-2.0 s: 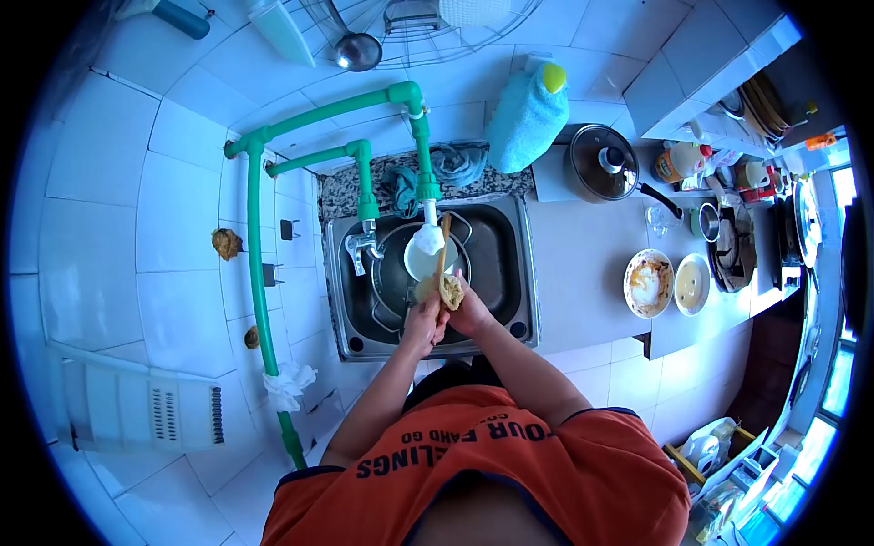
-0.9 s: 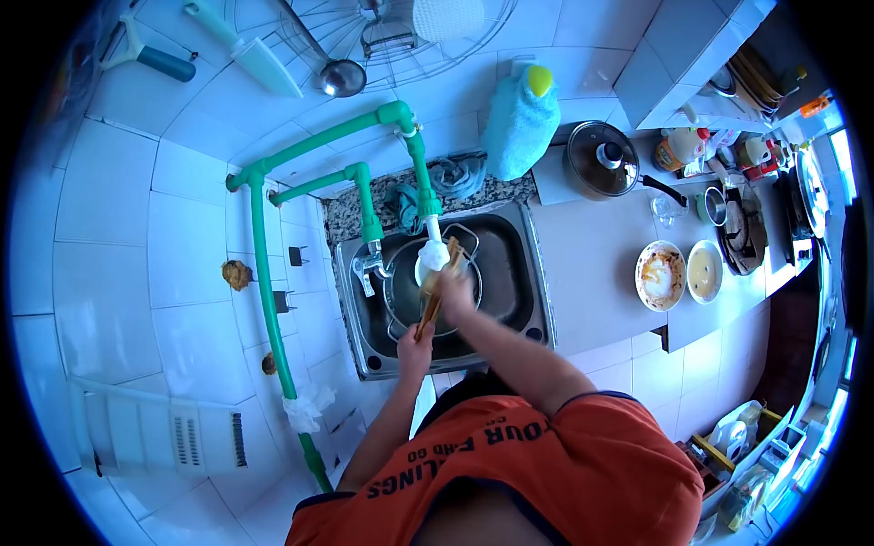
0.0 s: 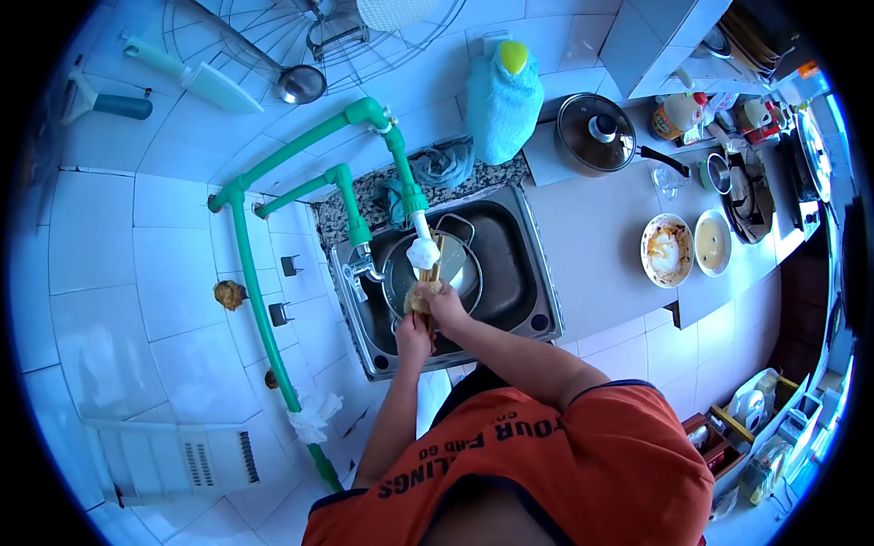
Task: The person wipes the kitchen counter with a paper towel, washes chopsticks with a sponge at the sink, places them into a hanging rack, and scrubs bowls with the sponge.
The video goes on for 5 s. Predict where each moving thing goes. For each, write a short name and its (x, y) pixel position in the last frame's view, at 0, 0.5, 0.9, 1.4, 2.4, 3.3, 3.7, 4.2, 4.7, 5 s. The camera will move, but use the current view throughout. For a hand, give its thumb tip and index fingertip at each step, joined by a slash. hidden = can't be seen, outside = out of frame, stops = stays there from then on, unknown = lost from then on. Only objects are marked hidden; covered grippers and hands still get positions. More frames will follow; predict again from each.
bunch of wooden chopsticks: (433, 289) (438, 291) (438, 293) (440, 299) (432, 275) (436, 292) (436, 272) (441, 293) (449, 284) (436, 270)
yellow sponge: (418, 298) (425, 298) (425, 289) (447, 255) (419, 296) (444, 244) (423, 291) (457, 232) (446, 273) (420, 296)
left hand: (422, 311)/(431, 320) (428, 315)/(432, 324) (427, 315)/(430, 330) (434, 320)/(438, 335) (422, 308)/(428, 320) (421, 310)/(433, 324) (420, 302)/(422, 310) (423, 320)/(437, 338) (433, 311)/(451, 317) (427, 310)/(430, 315)
right hand: (423, 277)/(426, 276) (433, 275)/(435, 274) (433, 267)/(436, 265) (443, 241)/(446, 241) (420, 276)/(427, 269) (438, 241)/(441, 236) (426, 271)/(432, 265) (478, 218)/(461, 223) (440, 252)/(450, 244) (436, 258)/(443, 254)

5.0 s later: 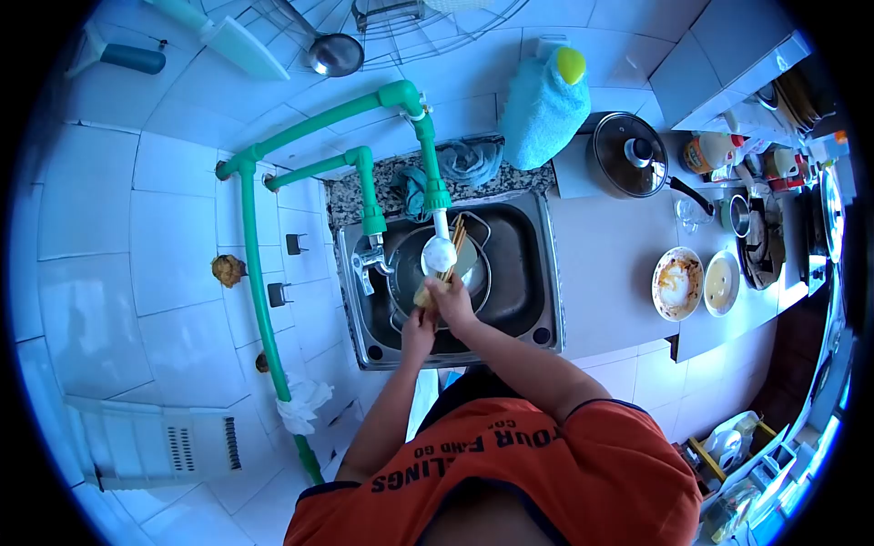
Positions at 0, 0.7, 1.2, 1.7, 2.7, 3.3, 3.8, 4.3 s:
bunch of wooden chopsticks: (447, 269) (445, 292) (447, 285) (442, 290) (444, 277) (444, 301) (439, 284) (457, 273)
yellow sponge: (426, 293) (462, 245) (463, 255) (461, 242) (431, 283) (462, 244) (452, 265) (444, 300)
left hand: (431, 309)/(434, 314) (434, 317)/(439, 327) (433, 306)/(439, 314) (427, 310)/(433, 320) (431, 306)/(434, 314) (426, 316)/(441, 331) (422, 303)/(431, 317) (419, 279)/(446, 278)
right hand: (448, 257)/(456, 253) (458, 232)/(472, 233) (446, 254)/(455, 253) (457, 235)/(460, 233) (447, 254)/(455, 256) (457, 237)/(457, 240) (444, 252)/(447, 246) (440, 282)/(448, 278)

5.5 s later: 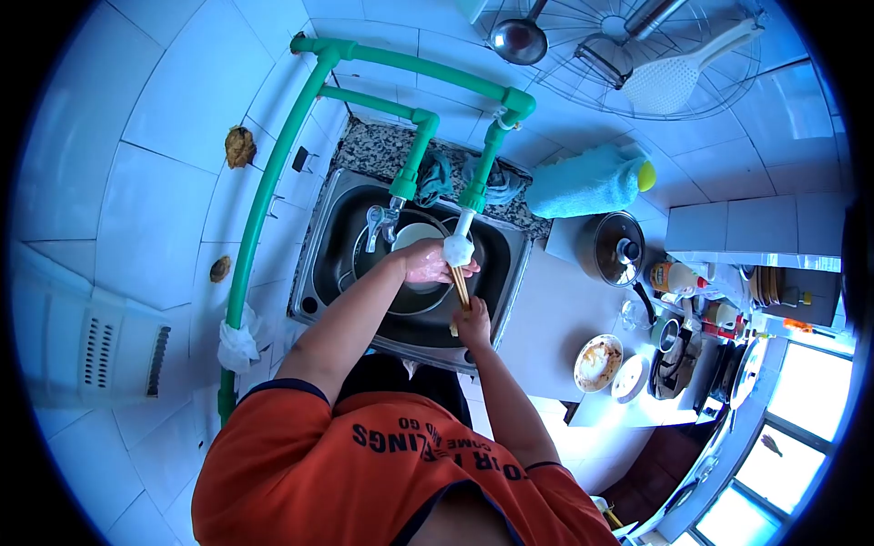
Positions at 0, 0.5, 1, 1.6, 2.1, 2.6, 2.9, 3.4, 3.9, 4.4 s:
bunch of wooden chopsticks: (459, 281) (457, 279) (449, 279) (451, 284) (416, 249) (447, 274) (475, 298) (442, 262) (437, 261) (502, 297)
yellow sponge: (456, 325) (448, 324) (436, 321) (430, 329) (452, 269) (413, 249) stops
left hand: (456, 239)/(473, 256) (459, 237)/(465, 243) (455, 239)/(456, 240) (455, 213)/(461, 229) (401, 215)/(404, 213) (431, 227)/(434, 227) (462, 236)/(476, 236) (424, 199)/(439, 217) (425, 213)/(435, 218) (447, 263)/(444, 274)
right hand: (455, 312)/(466, 305) (448, 308)/(458, 299) (445, 299)/(445, 299) (453, 302)/(446, 313) (467, 252)/(477, 251) (452, 299)/(450, 313) (484, 332)/(476, 346) (437, 283)/(442, 288) (428, 242)/(428, 239) (494, 293)/(499, 286)

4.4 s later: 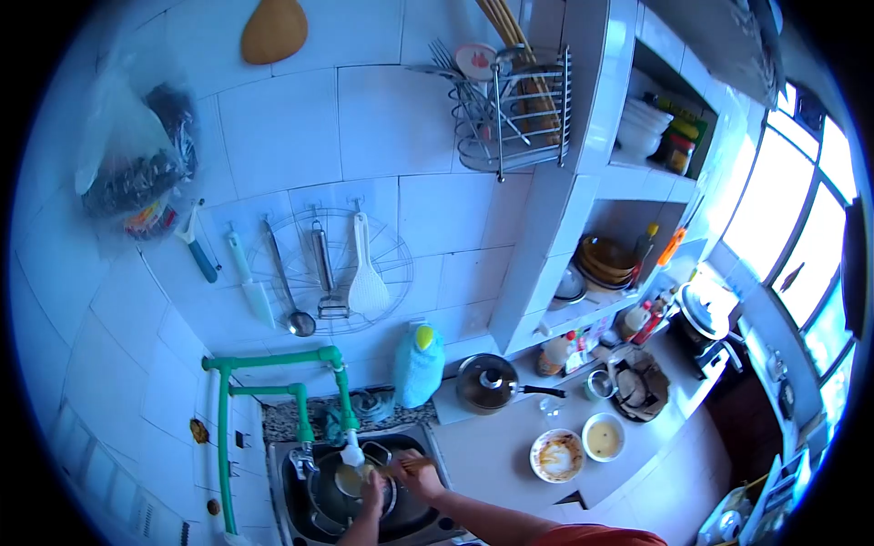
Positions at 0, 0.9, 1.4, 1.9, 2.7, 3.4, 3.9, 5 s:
bunch of wooden chopsticks: (403, 467) (534, 15) hidden hidden hidden hidden hidden hidden
yellow sponge: (351, 479) (351, 479) (351, 479) (355, 487) (364, 480) (373, 476) (351, 480) (375, 484)
left hand: (375, 473)/(382, 482) (358, 514)/(359, 515) (360, 513)/(357, 515) (359, 516)/(353, 512) (352, 478)/(350, 472) (352, 488)/(345, 473) (355, 487)/(342, 470) (362, 460)/(370, 462)
right hand: (392, 467)/(398, 462) (525, 45)/(533, 47) (421, 441)/(419, 437) (350, 502)/(347, 485) (379, 492)/(359, 484) (380, 484)/(365, 480) (374, 497)/(361, 490) (365, 490)/(363, 482)

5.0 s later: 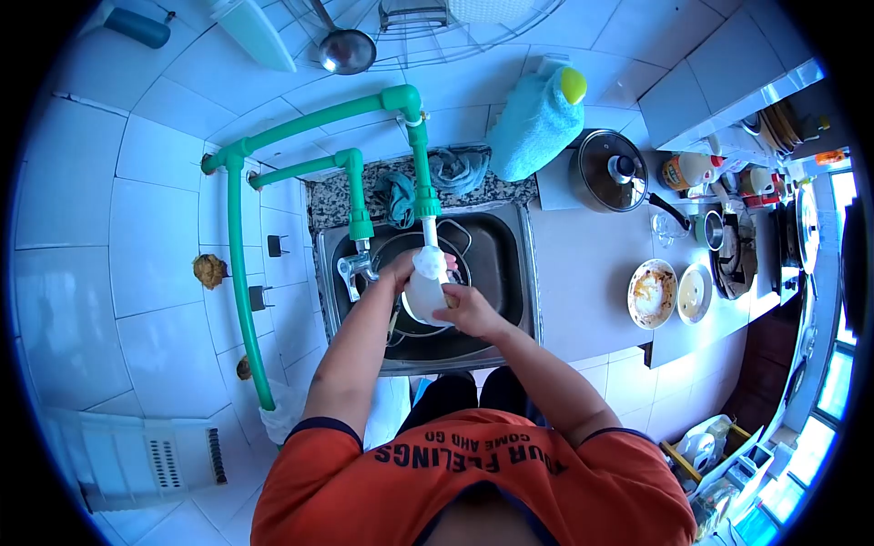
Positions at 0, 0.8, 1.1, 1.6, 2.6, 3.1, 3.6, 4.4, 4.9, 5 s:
yellow sponge: (452, 298) (419, 250) (417, 251) (468, 291) (444, 290) (454, 316) (448, 303) (463, 298) (448, 296) (446, 296)
white bowl: (427, 293) (429, 284) (429, 282) (432, 300) (427, 282) (426, 282) (418, 275) (433, 276) (447, 267) (439, 272)
left hand: (436, 253)/(446, 255) (408, 266)/(416, 284) (408, 268)/(411, 287) (414, 286)/(424, 286) (398, 266)/(414, 269) (404, 259)/(414, 268) (384, 263)/(405, 258) (399, 265)/(419, 256) (429, 263)/(428, 258) (419, 279)/(417, 271)
right hand: (438, 307)/(436, 293) (426, 274)/(432, 252) (424, 276)/(425, 251) (444, 270)/(438, 269) (442, 285)/(437, 262) (455, 298)/(443, 279) (452, 304)/(451, 279) (451, 264)/(437, 264) (433, 303)/(436, 292) (424, 315)/(420, 294)

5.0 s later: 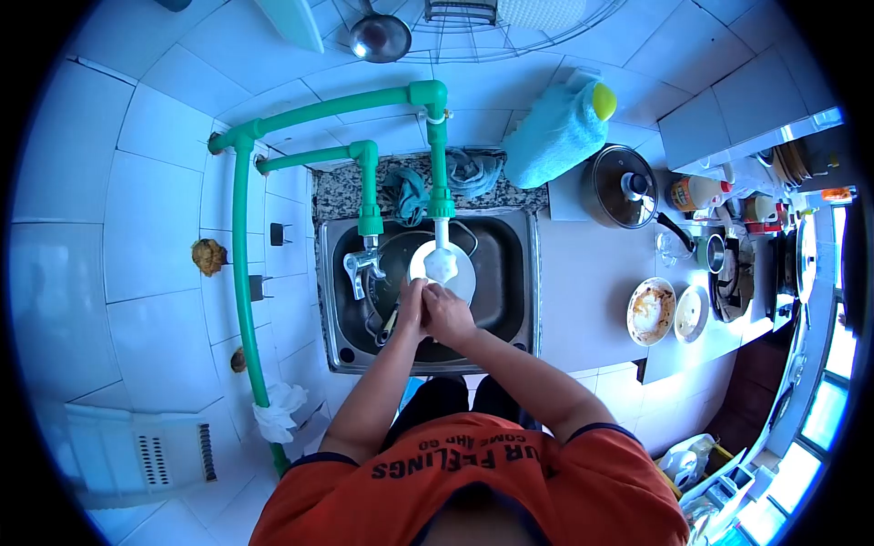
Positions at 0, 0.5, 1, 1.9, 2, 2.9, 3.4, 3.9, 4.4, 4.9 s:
yellow sponge: (449, 299) (436, 297) (447, 283) (453, 296) (502, 279) (533, 326) (531, 337) (534, 341) (528, 332) (505, 293)
white bowl: (442, 273) (438, 279) (432, 263) (426, 284) (444, 290) (420, 256) (433, 281) (420, 265) (458, 284) (455, 282)
left hand: (424, 279)/(421, 271) (424, 305)/(415, 271) (429, 294)/(417, 265) (416, 298)/(416, 282) (430, 302)/(427, 285) (432, 263)/(437, 257) (448, 280)/(468, 274) (438, 263)/(452, 254) (464, 290)/(488, 285) (459, 291)/(471, 287)
right hand: (427, 317)/(424, 295) (455, 297)/(440, 291) (445, 300)/(436, 292) (471, 308)/(455, 298) (503, 294)/(498, 271) (531, 338)/(537, 313) (530, 349)/(533, 324) (535, 355)/(537, 330) (527, 345)/(531, 320) (494, 302)/(509, 278)

